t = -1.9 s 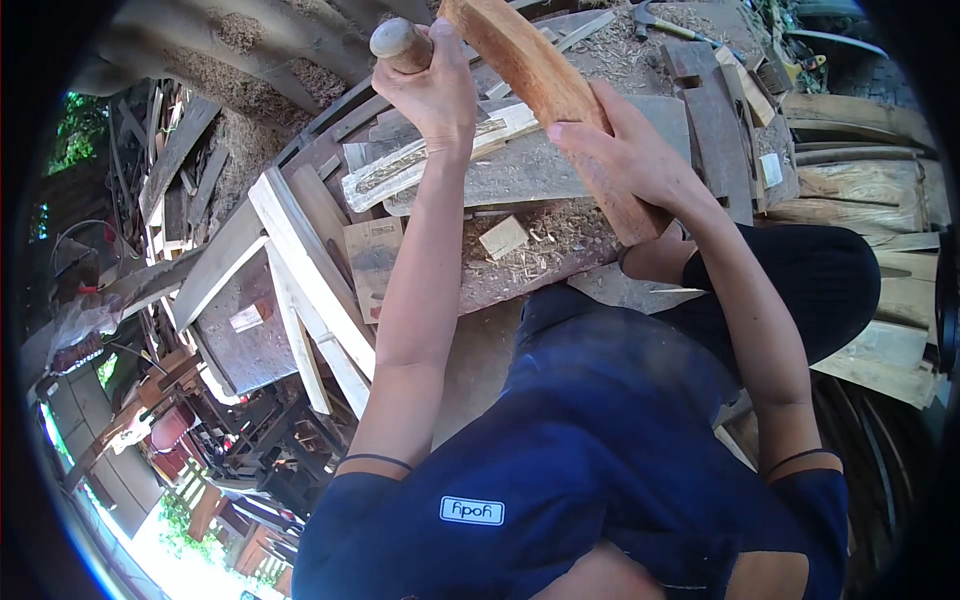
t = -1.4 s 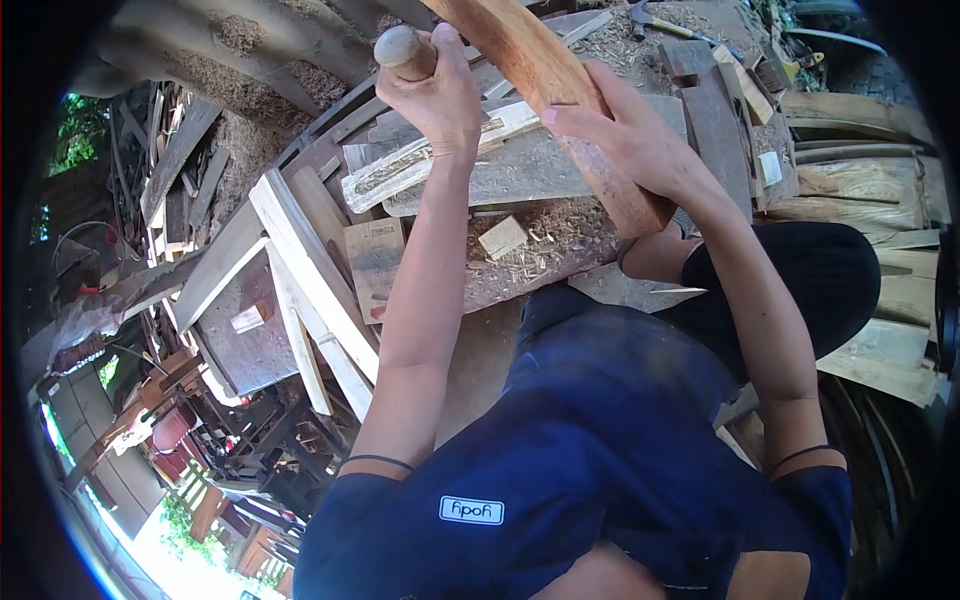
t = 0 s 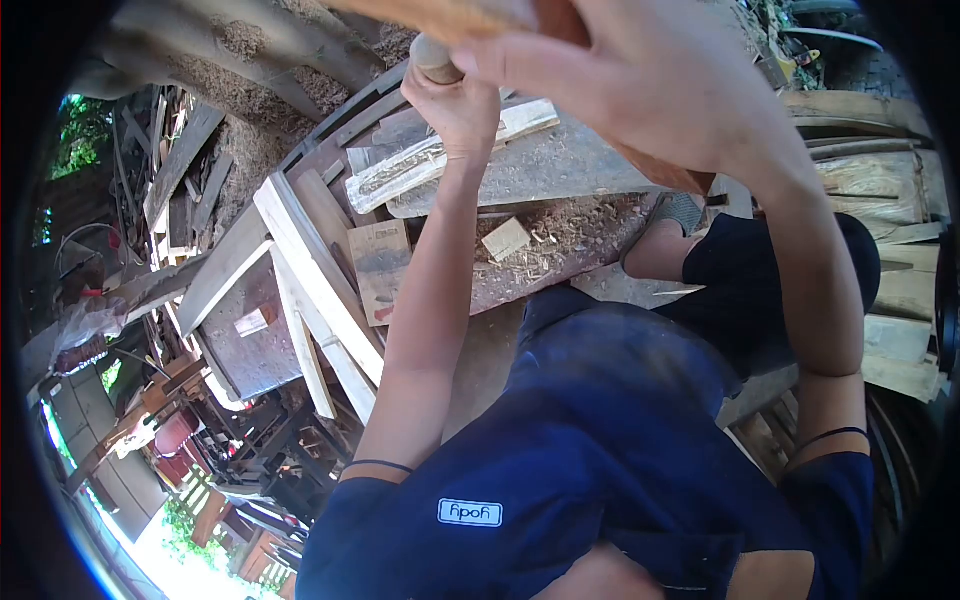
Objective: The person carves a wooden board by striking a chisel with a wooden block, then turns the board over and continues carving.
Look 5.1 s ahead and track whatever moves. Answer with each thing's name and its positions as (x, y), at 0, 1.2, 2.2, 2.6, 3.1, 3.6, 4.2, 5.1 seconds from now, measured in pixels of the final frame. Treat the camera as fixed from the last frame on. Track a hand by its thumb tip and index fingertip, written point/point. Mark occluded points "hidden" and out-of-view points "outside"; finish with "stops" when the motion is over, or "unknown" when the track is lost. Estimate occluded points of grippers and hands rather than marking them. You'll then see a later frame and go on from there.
wooden-handled chisel: (444, 69) (405, 92) (453, 61) (457, 56) (464, 52) (465, 53) (470, 60) (437, 76)
curved orange-brown wooden block: (547, 30) (565, 155) (564, 153) (565, 154) (567, 154) (568, 154) (594, 103) (580, 98)
left hand: (500, 41)/(465, 40) (380, 45)/(375, 68) (474, 23)/(465, 36) (484, 22)/(476, 33) (501, 24)/(491, 36) (503, 26)/(492, 38) (505, 35)/(495, 44) (449, 40)/(446, 48)
right hand: outside (569, 185)/(595, 162) (569, 184)/(595, 163) (566, 185)/(593, 167) (568, 185)/(595, 169) (568, 186)/(594, 167) (576, 115)/(590, 92) (562, 123)/(578, 95)

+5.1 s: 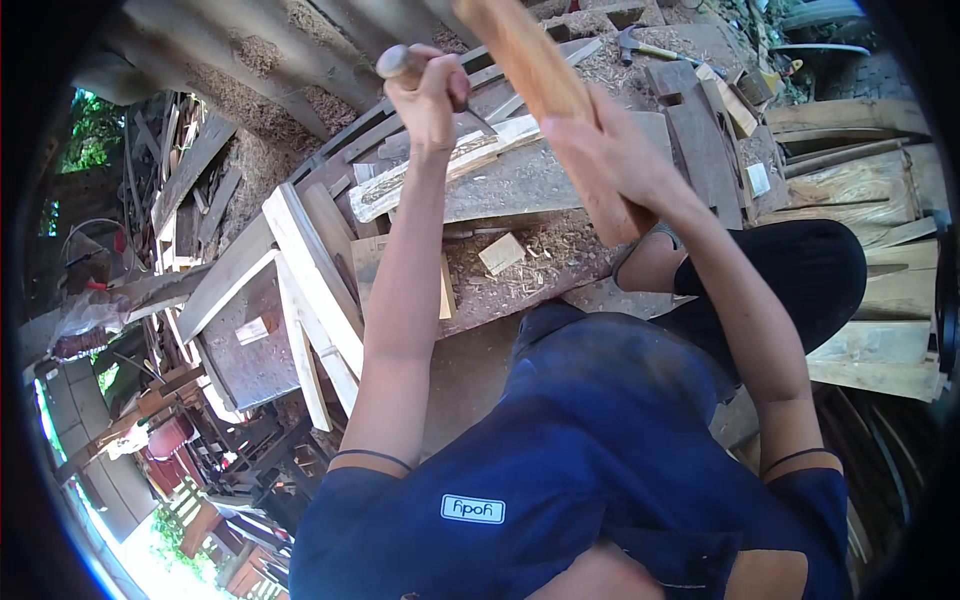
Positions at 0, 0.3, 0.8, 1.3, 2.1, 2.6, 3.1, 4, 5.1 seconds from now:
wooden-handled chisel: (438, 90) (414, 118) (419, 115) (410, 100) (447, 86) (465, 113) (409, 105) (396, 101) (397, 112)
curved orange-brown wooden block: (562, 108) (558, 176) (554, 176) (555, 175) (587, 95) (509, 83) (555, 171) (550, 180) (450, 83)
left hand: (449, 58)/(446, 66) (395, 79)/(393, 98) (403, 67)/(402, 87) (402, 51)/(408, 80) (469, 50)/(449, 60) (502, 85)/(479, 79) (407, 58)/(397, 76) (408, 61)/(394, 73) (434, 84)/(406, 88)
right hand: (544, 127)/(563, 107) (551, 200)/(577, 176) (554, 201)/(577, 179) (553, 201)/(576, 180) (545, 61)/(543, 27) (520, 129)/(544, 73) (548, 194)/(570, 167) (549, 205)/(573, 184) (465, 131)/(484, 75)

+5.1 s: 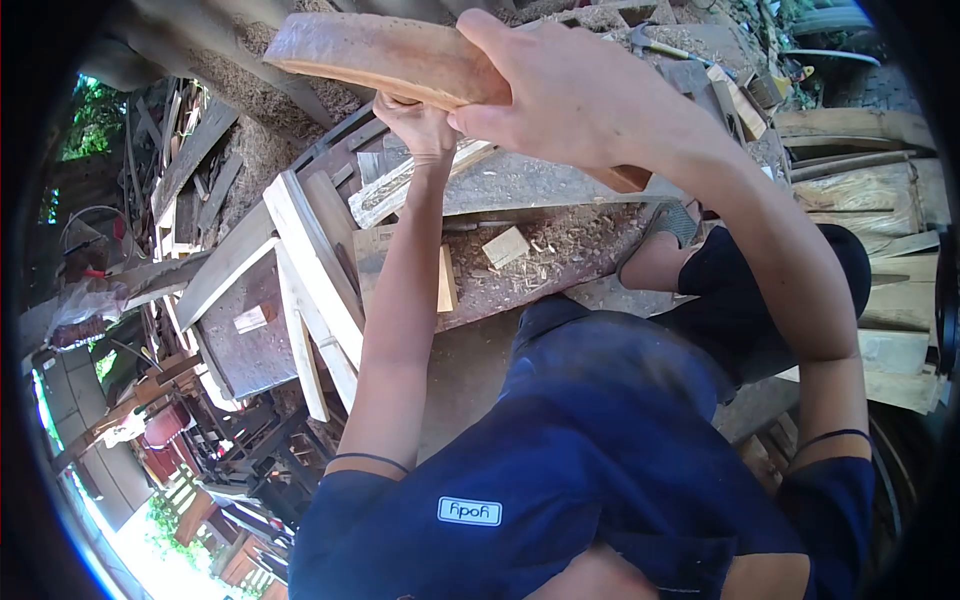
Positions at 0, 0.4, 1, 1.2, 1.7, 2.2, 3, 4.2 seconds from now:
wooden-handled chisel: (405, 100) (412, 92) (397, 108) (384, 106) (377, 109) (392, 107) (400, 112) (379, 115)
curved orange-brown wooden block: (465, 72) (476, 80) (551, 163) (552, 163) (550, 163) (550, 164) (430, 99) (546, 169)
left hand: (444, 73)/(415, 77) (426, 69)/(420, 74) (412, 81)/(396, 84) (380, 77)/(370, 83) (373, 67)/(368, 78) (408, 71)/(399, 80) (450, 83)/(437, 70) (366, 72)/(362, 86)
right hand: (480, 123)/(500, 65) (467, 119)/(507, 68) (554, 194)/(583, 170) (555, 195)/(582, 171) (554, 195)/(583, 170) (554, 196)/(583, 172) (445, 144)/(466, 70) (546, 200)/(574, 172)

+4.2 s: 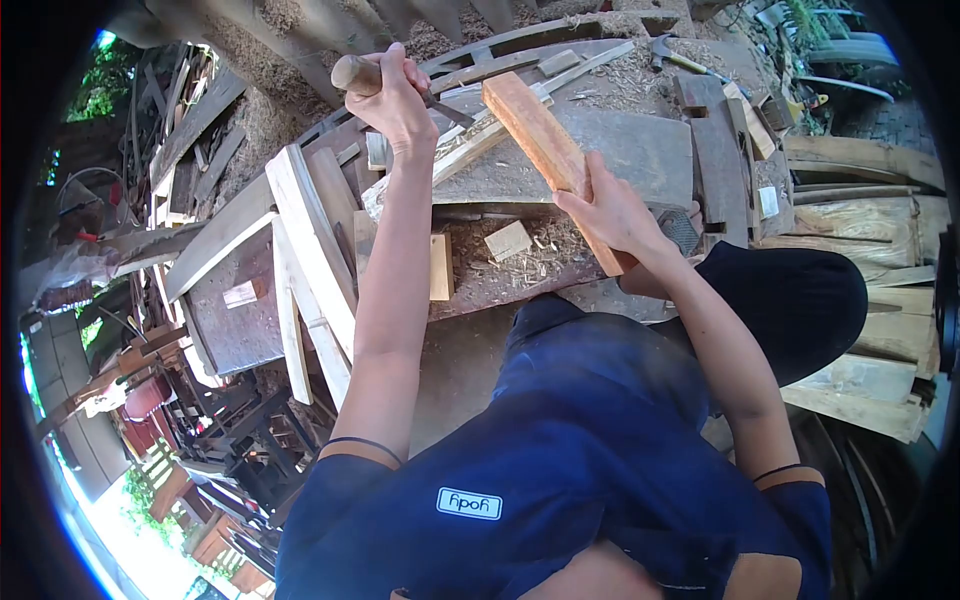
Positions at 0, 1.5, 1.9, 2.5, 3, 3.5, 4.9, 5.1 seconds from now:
wooden-handled chisel: (402, 91) (435, 65) (442, 72) (424, 91) (406, 107) (438, 84) (399, 114) (365, 137)
curved orange-brown wooden block: (561, 165) (589, 85) (520, 42) (571, 169) (572, 169) (570, 171) (560, 179) (560, 177)
left hand: (395, 47)/(389, 60) (464, 37)/(457, 53) (480, 51)/(455, 51) (448, 58)/(436, 68) (383, 66)/(378, 81) (449, 42)/(438, 54) (367, 77)/(370, 95) (305, 134)/(322, 145)
right hand: (559, 196)/(588, 171) (557, 26)/outside (488, 99)/(520, 27) (570, 197)/(596, 182) (569, 201)/(597, 183) (570, 202)/(597, 183) (557, 207)/(584, 191) (561, 210)/(590, 192)

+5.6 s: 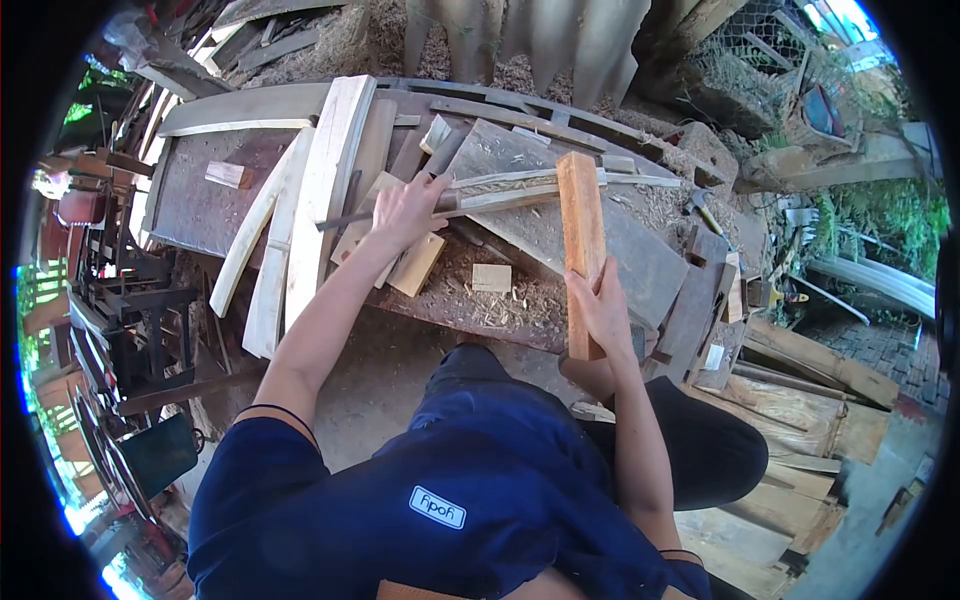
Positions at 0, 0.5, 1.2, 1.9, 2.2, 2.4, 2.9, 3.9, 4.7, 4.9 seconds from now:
wooden-handled chisel: (398, 211) (424, 267) (452, 197) (549, 137) (591, 199) (603, 215) (594, 206) (527, 141) (580, 207) (577, 208)
curved orange-brown wooden block: (585, 250) (627, 211) (574, 250) (602, 260) (614, 265) (633, 264) (660, 208) (629, 232) (654, 211) (729, 211)
left hand: (444, 225)/(442, 184) (460, 242)/(472, 242) (485, 207)/(467, 187) (599, 151)/(580, 140) (627, 214)/(607, 199) (625, 225)/(617, 210) (610, 210)/(607, 198) (570, 131)/(558, 144) (599, 208)/(591, 198) (594, 215)/(593, 198)
right hand: (571, 273)/(596, 269) (609, 253)/(626, 234) (564, 277)/(588, 269) (588, 286)/(602, 279) (600, 287)/(610, 276) (619, 284)/(627, 272) (629, 274)/(665, 238) (599, 281)/(620, 265) (625, 269)/(646, 244) (654, 270)/(695, 228)

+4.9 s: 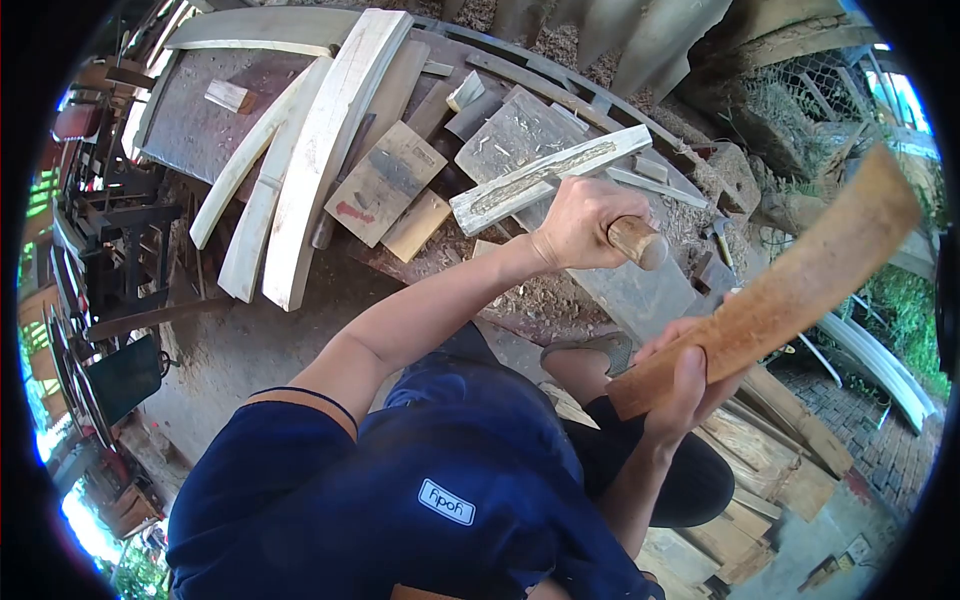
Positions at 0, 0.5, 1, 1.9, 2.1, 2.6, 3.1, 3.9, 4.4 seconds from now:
wooden-handled chisel: (618, 229) (619, 219) (599, 175) (600, 190) (606, 177) (579, 174) (477, 211) (507, 178) (619, 160)
curved orange-brown wooden block: (780, 303) (681, 238) (679, 243) (620, 297) (628, 345) (567, 375) (597, 337) (631, 241) (648, 262)
pale board with carved groove: (549, 177) (549, 177) (549, 177) (549, 177) (549, 177) (549, 177) (571, 166) (611, 199) (611, 199)
left hand: (633, 241)/(638, 224) (635, 237)/(636, 221) (633, 200)/(634, 182) (636, 204)/(616, 204) (643, 196)/(623, 196) (623, 179)/(604, 184) (504, 238)/(506, 174) (556, 183)/(535, 178) (665, 168)/(647, 175)
right hand: (691, 340)/(737, 299) (651, 326)/(669, 307) (630, 303)/(664, 274) (585, 328)/(600, 317) (589, 375)/(605, 363) (536, 402)/(552, 394) (564, 371)/(586, 357) (617, 273)/(646, 250) (632, 287)/(647, 272)

